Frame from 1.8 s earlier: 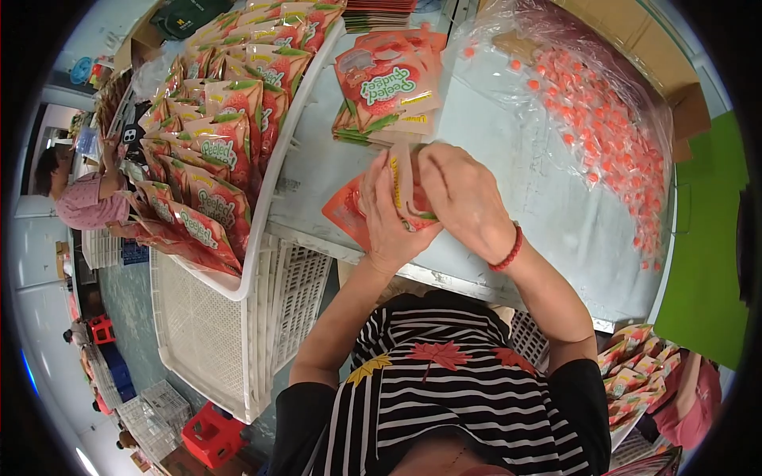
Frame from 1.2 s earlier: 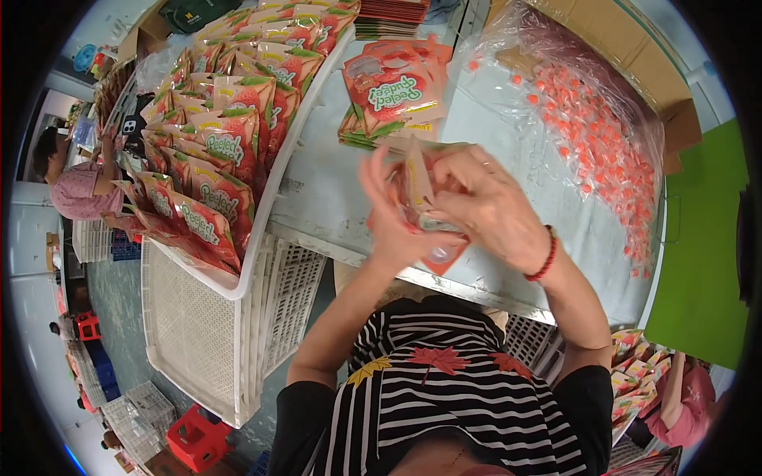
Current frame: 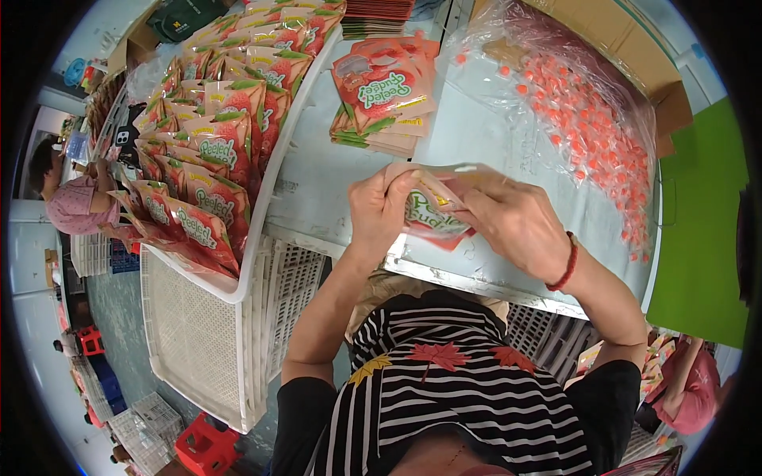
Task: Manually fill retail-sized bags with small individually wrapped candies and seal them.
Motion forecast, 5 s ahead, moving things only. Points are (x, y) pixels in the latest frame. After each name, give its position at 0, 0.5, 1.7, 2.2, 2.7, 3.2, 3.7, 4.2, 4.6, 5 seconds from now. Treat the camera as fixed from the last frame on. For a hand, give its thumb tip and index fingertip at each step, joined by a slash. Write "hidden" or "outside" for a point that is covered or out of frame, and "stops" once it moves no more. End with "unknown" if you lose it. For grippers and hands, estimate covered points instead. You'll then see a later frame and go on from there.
peach fudge pouch: (431, 208) (441, 212) (441, 217) (453, 220) (448, 217) (446, 210) (436, 218) (399, 242) (292, 294) (147, 273)
left hand: (411, 175)/(418, 173) (418, 181)/(425, 176) (429, 200)/(431, 187) (427, 207)/(416, 192) (422, 197)/(422, 185) (428, 189)/(432, 176) (427, 194)/(427, 187) (375, 218)/(375, 205) (257, 279)/(257, 269) (158, 278)/(141, 280)
right hand: (464, 214)/(470, 200) (470, 200)/(489, 186) (479, 208)/(481, 199) (493, 199)/(486, 188) (480, 205)/(471, 187) (479, 193)/(479, 179) (459, 208)/(471, 199) (439, 221)/(461, 206) (337, 288)/(360, 259) (155, 266)/(165, 249)

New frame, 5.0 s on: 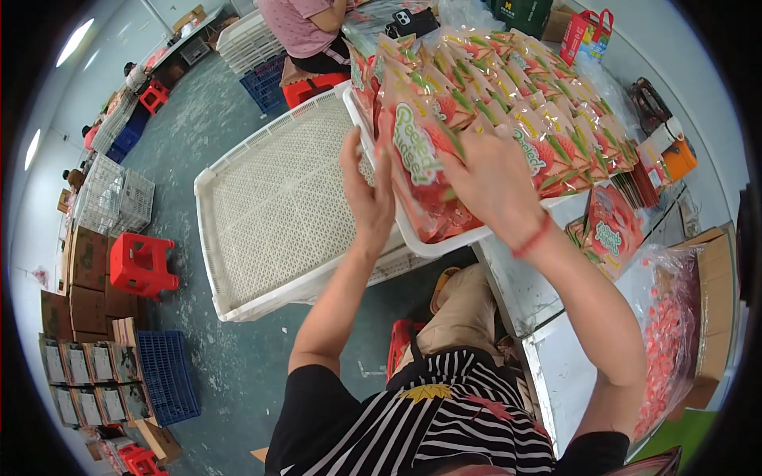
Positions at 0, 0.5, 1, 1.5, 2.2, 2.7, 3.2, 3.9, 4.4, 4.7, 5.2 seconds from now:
peach fudge pouch: (417, 145) (401, 125) (404, 114) (375, 130) (416, 116) (421, 123) (435, 128) (475, 123) (443, 130) stops
peach fudge pouch: hidden hidden hidden (364, 79) (380, 68) (359, 68) (359, 68) (391, 64) (395, 69) (399, 68) (387, 73)
peach fudge pouch: hidden hidden hidden (429, 157) (467, 156) (461, 164) (461, 164) (461, 164) (479, 173) (491, 148) (483, 152)
peach fudge pouch: (479, 174) (479, 174) (479, 174) (479, 174) (479, 174) (479, 174) (479, 174) (479, 174) (479, 174) (541, 162) (532, 168)
left hand: (389, 153)/(365, 130) (391, 145)/(374, 126) (393, 131)/(385, 122) (361, 113)/(355, 108) (386, 93)/(368, 84) (385, 144)/(360, 123) (380, 138)/(365, 138) (384, 116)/(354, 104) (392, 88)/(369, 79) (393, 85)/(372, 76) (372, 89)/(363, 89)
right hand: (443, 156)/(464, 161) (419, 129)/(434, 134) (420, 125)/(430, 117) (400, 209)/(391, 191) (418, 199)/(410, 179) (370, 137)/(364, 118) (385, 134)/(380, 117) (419, 132)/(415, 117) (409, 202)/(402, 183) (466, 222)/(453, 212) (454, 218)/(443, 205)

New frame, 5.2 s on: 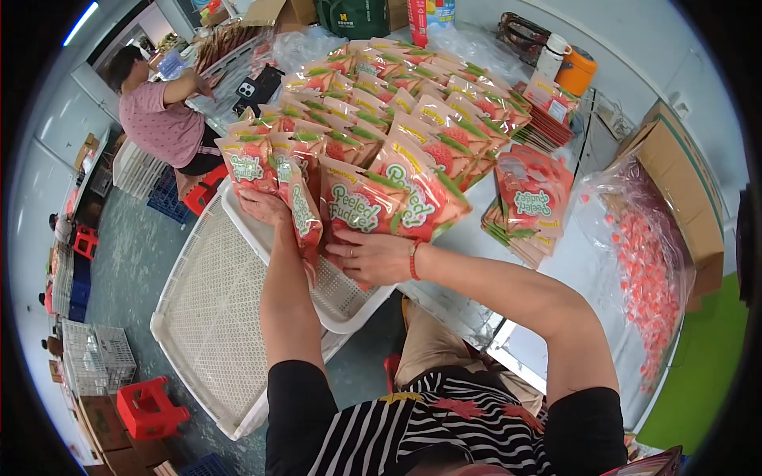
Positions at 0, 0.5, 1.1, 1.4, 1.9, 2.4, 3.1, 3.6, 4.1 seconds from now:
peach fudge pouch: (301, 208) (301, 208) (305, 211) (308, 198) (304, 203) (302, 204) (334, 212) (336, 217) (371, 229)
peach fudge pouch: (248, 165) (249, 160) (251, 174) (250, 178) (250, 178) (250, 178) (250, 178) (288, 194) (325, 209)
peach fudge pouch: (356, 208) (360, 225) (352, 222) (356, 212) (351, 225) (369, 233) (393, 243) stops
peach fudge pouch: (413, 194) (416, 235) (398, 211) (397, 203) (399, 219) (399, 219) hidden hidden hidden
left hand: (244, 186)/(239, 187) (245, 187)/(246, 191) (262, 222)/(252, 217) (279, 214)/(277, 212) (293, 226)/(294, 217) (321, 227)/(304, 219) (306, 229)/(285, 222) (304, 224)/(297, 233) (341, 237)/(331, 233)
right hand: (365, 276)/(351, 269) (390, 290)/(372, 277) (402, 229)/(387, 225) (401, 194)/(387, 179) (369, 262)/(366, 246) (326, 179)/(340, 197) (405, 336)/(410, 334) (499, 308)/(498, 306) (542, 221)/(555, 217)

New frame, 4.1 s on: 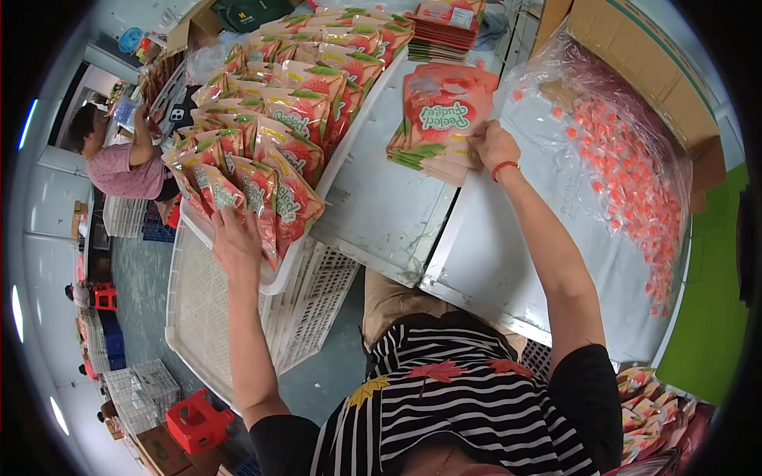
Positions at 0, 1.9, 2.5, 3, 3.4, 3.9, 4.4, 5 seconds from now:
peach fudge pouch: (446, 113) (492, 180) (522, 191) (519, 246) (528, 254) (524, 261) (483, 237) (433, 230)
peach fudge pouch: (221, 196) (243, 191) stops
left hand: (248, 213)/(240, 213) (514, 235)/(525, 207) (531, 255)/(553, 231) (524, 293)/(559, 238) (518, 284)/(546, 221) (516, 309)/(539, 211) (494, 279)/(491, 189) (448, 259)/(420, 182)
right hand: (472, 135)/(489, 128) (535, 224)/(521, 225) (546, 232)/(533, 216) (544, 226)/(523, 210) (529, 273)/(521, 268) (541, 274)/(539, 278) (582, 153)/(594, 142) (570, 213)/(589, 191)

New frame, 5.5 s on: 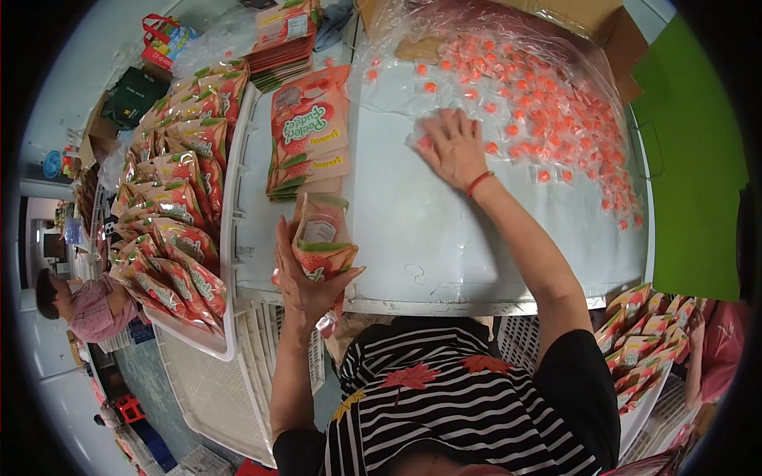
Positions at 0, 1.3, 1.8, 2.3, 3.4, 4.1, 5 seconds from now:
peach fudge pouch: (319, 248) (282, 249) (280, 251) (287, 249) (285, 243) (293, 241) (314, 237)
handful of wrapped candies: (436, 140) (390, 206) (391, 241) stops
left hand: (355, 271)/(280, 220) (318, 261)/(242, 224) (316, 265)/(245, 229) (322, 261)/(252, 220) (321, 256)/(257, 215) (323, 254)/(263, 211) (336, 254)/(275, 208)
right hand: (423, 151)/(430, 120) (393, 209)/(390, 173) (479, 147)/(487, 123) (562, 145)/(544, 136) (474, 167)/(479, 144) (595, 174)/(579, 163) (466, 191)/(471, 170)

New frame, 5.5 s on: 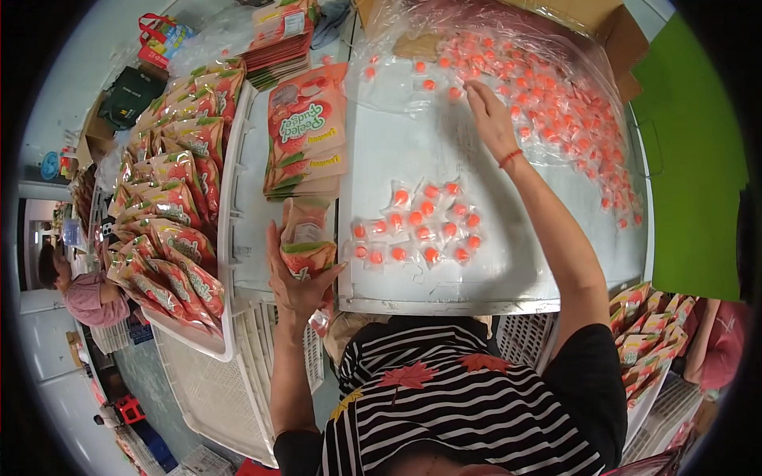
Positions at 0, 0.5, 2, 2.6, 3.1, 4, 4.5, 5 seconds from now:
peach fudge pouch: (306, 248) (317, 235) (352, 217) (351, 223) (348, 227) (279, 219) (336, 209) (355, 204)
handful of wrapped candies: (441, 220) (430, 213) (407, 164) (405, 192) hidden hidden hidden hidden
handful of wrapped candies: (381, 238) (381, 238) (381, 238) (381, 238) (381, 238) (393, 221) (434, 191) (452, 135)
left hand: (339, 264)/(272, 221) (353, 255)/(286, 208) (398, 232)/(348, 181) (403, 236)/(359, 187) (409, 230)/(370, 181) (333, 239)/(251, 214) (385, 227)/(310, 183) (406, 217)/(349, 169)
right hand: (473, 98)/(473, 86) (425, 251)/(418, 207) (427, 126)/(406, 135) (408, 164)/(409, 160) (369, 153)/(382, 143) (373, 262)/(367, 217) (419, 181)/(419, 180) (464, 95)/(452, 116)

